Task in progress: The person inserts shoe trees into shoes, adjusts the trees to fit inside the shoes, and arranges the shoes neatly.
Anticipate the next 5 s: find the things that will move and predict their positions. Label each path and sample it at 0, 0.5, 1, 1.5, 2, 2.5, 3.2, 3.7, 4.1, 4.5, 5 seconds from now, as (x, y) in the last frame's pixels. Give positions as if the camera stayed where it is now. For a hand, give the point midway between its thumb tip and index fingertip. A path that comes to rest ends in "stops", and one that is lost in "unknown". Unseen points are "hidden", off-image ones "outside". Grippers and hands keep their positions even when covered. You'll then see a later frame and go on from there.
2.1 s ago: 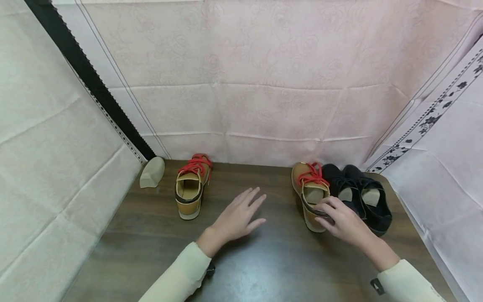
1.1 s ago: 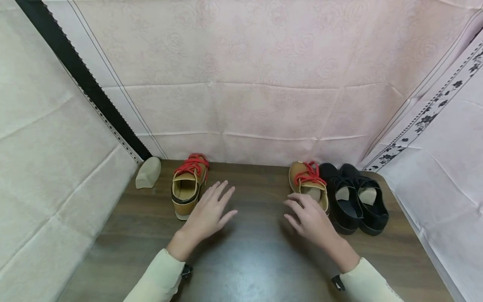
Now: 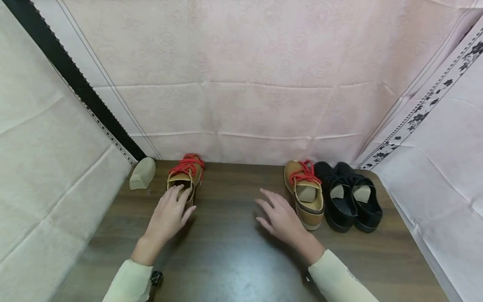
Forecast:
tan shoe with red laces: (185, 180) (184, 184) (185, 184) (185, 184) (188, 185) (193, 187) (203, 188) (213, 190) (222, 190) (229, 192) (236, 195)
left hand: (191, 199) (182, 203) (182, 205) (183, 204) (187, 205) (193, 207) (204, 208) (213, 210) (224, 211) (231, 212) (238, 217)
right hand: (255, 209) (248, 210) (246, 210) (248, 211) (249, 212) (259, 210) (265, 213) (267, 212) unknown

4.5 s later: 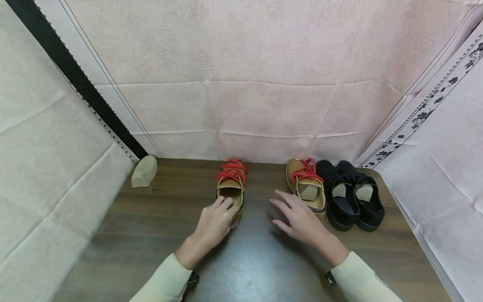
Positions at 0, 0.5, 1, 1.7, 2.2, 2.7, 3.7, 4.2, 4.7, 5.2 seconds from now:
tan shoe with red laces: (231, 190) (238, 193) (243, 199) (245, 204) stops
left hand: (233, 211) (240, 215) (244, 223) (249, 228) (249, 227) (249, 227) (240, 216) (217, 200) (195, 188) (179, 180)
right hand: (270, 211) (267, 208) (263, 204) (257, 201) (253, 201) stops

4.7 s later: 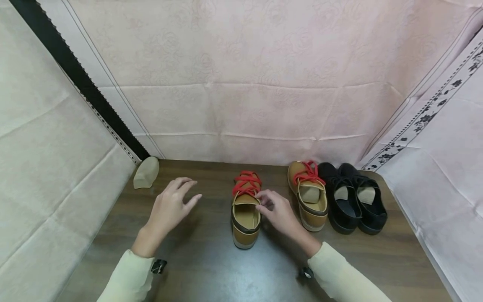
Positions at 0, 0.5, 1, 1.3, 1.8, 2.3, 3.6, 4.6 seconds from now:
left hand: (197, 190) (180, 182) (167, 175) (161, 173) (154, 173) (148, 173) (144, 176) (142, 178)

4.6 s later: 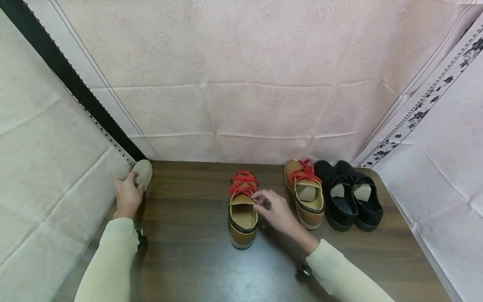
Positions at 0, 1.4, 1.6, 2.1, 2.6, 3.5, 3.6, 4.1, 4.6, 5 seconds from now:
beige shoe tree: (141, 174) (154, 169) (157, 170) (167, 171) (178, 172) (195, 178) (197, 179) (205, 187) (213, 196) (218, 206)
left hand: (138, 180) (146, 175) (148, 176) (158, 177) (166, 178) (182, 182) (184, 183) (191, 190) (199, 195) (204, 200)

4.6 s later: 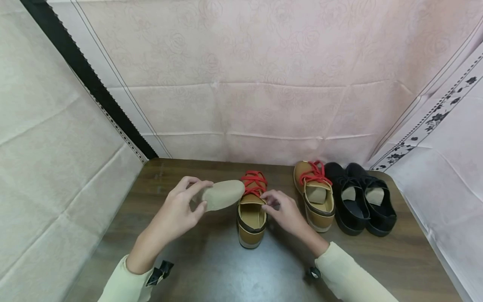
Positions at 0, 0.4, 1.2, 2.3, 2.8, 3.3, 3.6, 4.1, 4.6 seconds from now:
beige shoe tree: (223, 195) (227, 204) (236, 214) (247, 213) (252, 214) stops
left hand: (208, 194) (214, 198) (225, 204) (238, 204) (245, 205) (250, 207) (250, 206) (255, 209) (254, 211)

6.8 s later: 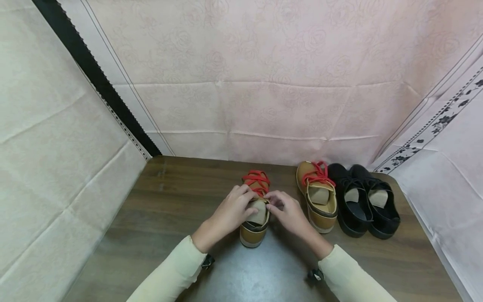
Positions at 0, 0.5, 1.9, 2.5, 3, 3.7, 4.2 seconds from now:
left hand: (257, 205) (256, 203) (257, 202) (254, 200) (252, 199) (253, 201) (248, 199)

